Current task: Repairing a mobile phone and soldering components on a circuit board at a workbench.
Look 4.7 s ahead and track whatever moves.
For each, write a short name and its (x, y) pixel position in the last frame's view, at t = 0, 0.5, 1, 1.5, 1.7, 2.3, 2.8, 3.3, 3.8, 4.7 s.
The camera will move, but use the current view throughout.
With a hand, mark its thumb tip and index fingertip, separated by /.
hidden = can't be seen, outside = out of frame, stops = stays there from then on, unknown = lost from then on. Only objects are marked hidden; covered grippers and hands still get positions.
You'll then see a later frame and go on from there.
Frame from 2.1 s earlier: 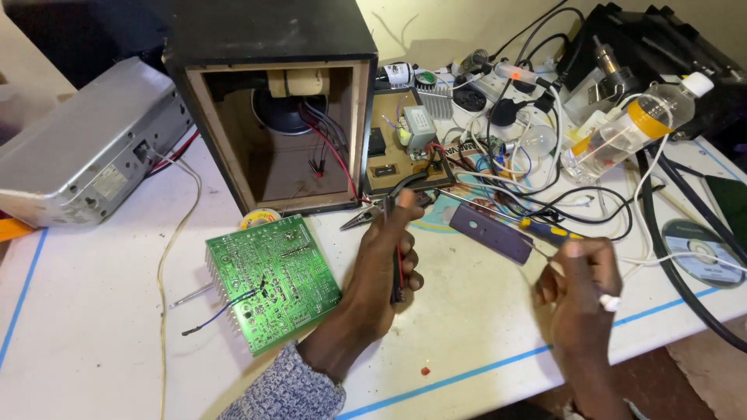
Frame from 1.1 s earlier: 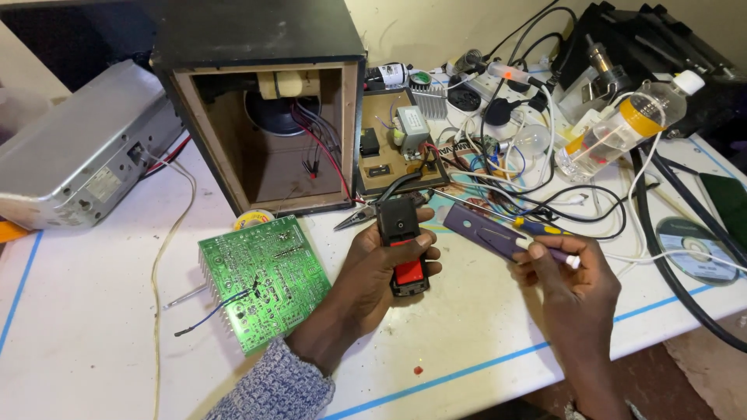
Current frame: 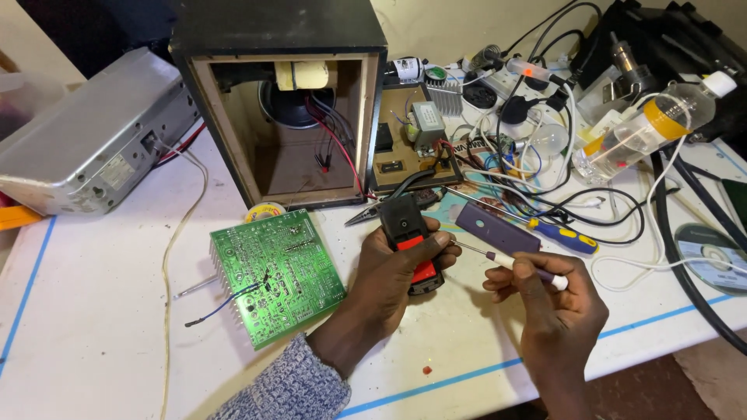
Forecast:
black mobile phone with red battery: (411, 245) (408, 245) (416, 241) (416, 242) (413, 240) (402, 219) (400, 223) (398, 223) (412, 228) (417, 241)
small purple and white screwdriver: (509, 262) (498, 264) (478, 272) (467, 269) (464, 267) (454, 251) (454, 249) (455, 242) (477, 246) (569, 270)
left hand: (446, 233)/(434, 225) (443, 231)/(431, 224) (382, 188)/(450, 204) (382, 189)/(452, 205) (381, 190)/(446, 200) (386, 192)/(412, 226) (373, 192)/(414, 217) (367, 190)/(415, 227) (425, 201)/(417, 194) (452, 242)/(447, 224)
right hand: (519, 263)/(516, 259) (506, 271)/(513, 259) (492, 277)/(496, 268) (482, 274)/(485, 265) (475, 274)/(478, 262) (466, 253)/(461, 257) (462, 248)/(470, 265) (458, 245)/(453, 247) (482, 253)/(467, 238) (574, 271)/(570, 265)

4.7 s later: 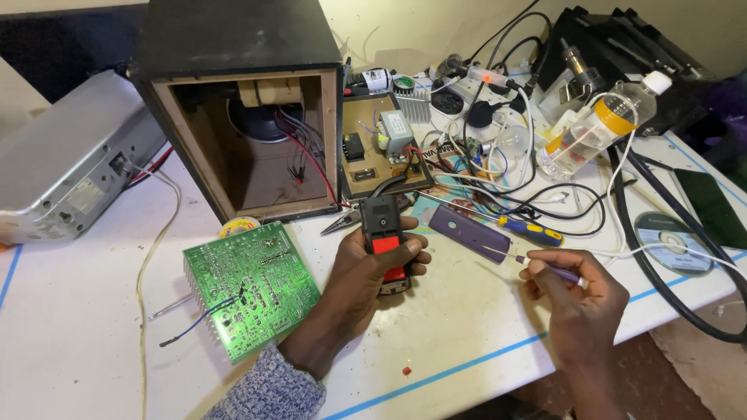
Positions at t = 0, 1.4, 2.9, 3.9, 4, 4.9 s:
small purple and white screwdriver: (532, 262) (469, 263) (446, 273) (480, 264) (479, 265) (445, 270)
left hand: (418, 243)/(413, 227) (416, 239)/(407, 223) (356, 197)/(411, 222) (390, 219)/(395, 211) (392, 221)/(396, 203) (365, 198)/(415, 208)
right hand: (536, 263)/(533, 258) (473, 263)/(472, 256) (448, 277)/(449, 266) (484, 264)/(487, 255) (485, 263)/(487, 255) (446, 275)/(450, 264)

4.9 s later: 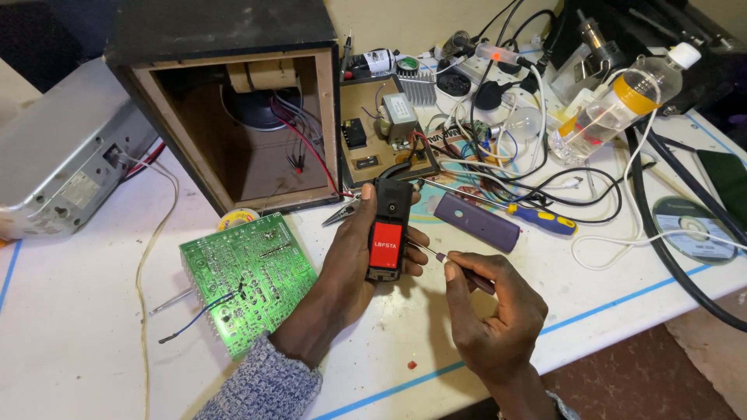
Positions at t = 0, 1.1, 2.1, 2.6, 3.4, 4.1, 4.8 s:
black mobile phone with red battery: (389, 231) (376, 225) (374, 220) (377, 218) (376, 221) (385, 228) (383, 226)
small purple and white screwdriver: (452, 264) (434, 238) (424, 233) (540, 245) (521, 260) (478, 266) (478, 266)
left hand: (366, 188)/(419, 197) (355, 189)/(398, 212) (352, 191)/(390, 213) (410, 250)/(400, 209) (381, 202)/(416, 207) (416, 238)/(418, 209) (421, 246)/(417, 209)
right hand: (453, 269)/(456, 257) (443, 248)/(434, 231) (425, 236)/(419, 225) (536, 250)/(539, 240) (513, 264)/(519, 251) (476, 274)/(483, 257) (477, 273)/(485, 257)

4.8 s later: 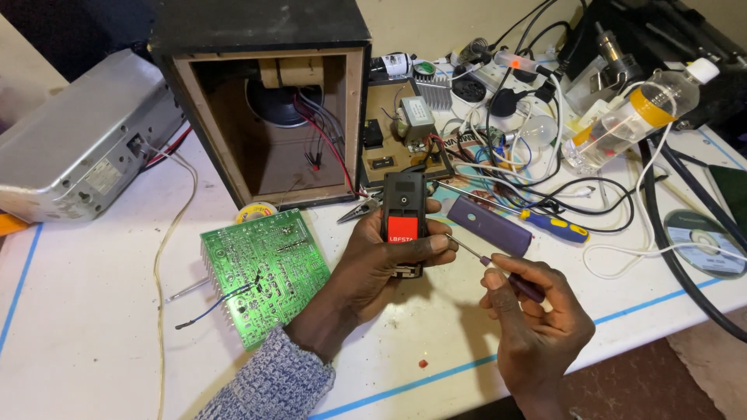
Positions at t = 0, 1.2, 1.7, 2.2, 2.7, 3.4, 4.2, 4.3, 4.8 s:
small purple and white screwdriver: (495, 267) (487, 265) (501, 247) (472, 239) (473, 234) (469, 212) (467, 216) (464, 217) (505, 223)
left hand: (440, 244)/(435, 209) (435, 232)/(430, 211) (422, 205)/(435, 173) (426, 208)/(451, 187) (425, 211)/(432, 163) (414, 211)/(413, 166) (414, 204)/(415, 154) (419, 203)/(416, 153) (410, 211)/(399, 171)
right hand: (494, 273)/(502, 259) (481, 272)/(491, 257) (500, 254)/(511, 236) (468, 247)/(475, 229) (476, 251)/(487, 232) (472, 228)/(469, 203) (477, 206)/(462, 227) (473, 210)/(464, 241) (520, 216)/(504, 235)

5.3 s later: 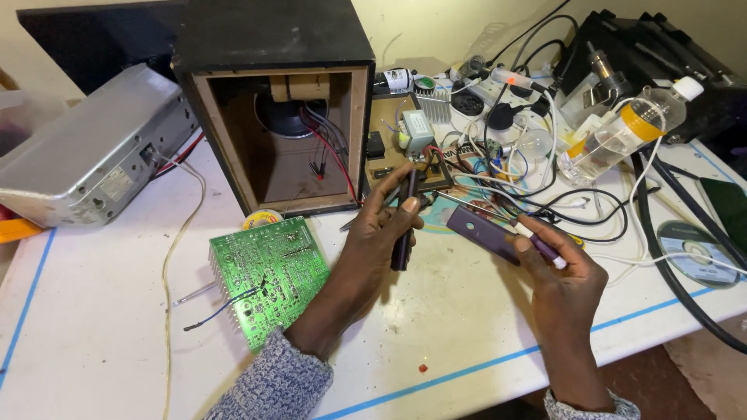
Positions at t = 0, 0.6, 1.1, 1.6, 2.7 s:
black mobile phone with red battery: (405, 222) (399, 231) (406, 233) (402, 233) (449, 272)
purple phone back cover: (484, 233) (476, 229) (435, 230) (412, 226) (469, 265)
small purple and white screwdriver: (526, 233) (507, 239) (469, 241) (439, 221) (479, 221)
left hand: (410, 202)/(404, 167) (388, 195)/(440, 210) (389, 199)/(434, 198) (417, 214)/(429, 199) (476, 281)/(477, 244)
right hand: (513, 240)/(521, 223) (499, 241)/(489, 225) (422, 252)/(449, 210) (418, 257)/(423, 219) (461, 238)/(457, 220)

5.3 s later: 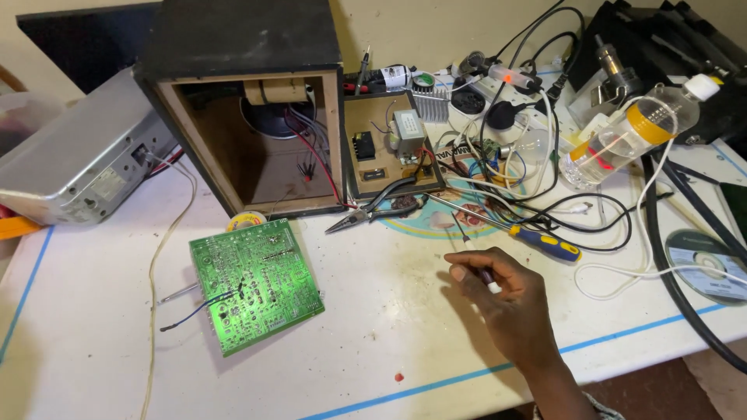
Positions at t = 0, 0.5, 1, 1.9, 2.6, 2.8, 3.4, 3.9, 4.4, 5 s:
small purple and white screwdriver: (472, 249) (466, 250) (457, 258) (448, 266) stops
green circuit board: (257, 285) (257, 285) (257, 285) (288, 286) (298, 282) (311, 286) (443, 197) (400, 197) (391, 189) (390, 197)
soldering iron with red indicator light: (509, 77) (509, 77) (509, 77) (505, 100) (484, 126) (593, 105) (527, 208) (559, 290) (491, 334) (482, 324)
right hand: (458, 271)/(449, 260) (459, 262)/(448, 237) (449, 270)/(451, 247) (530, 98)/(538, 47) (471, 129)/(472, 108) (604, 109)/(626, 109) (476, 212)/(519, 184) (565, 298)/(576, 252) (482, 310)/(461, 328) (474, 313)/(451, 338)

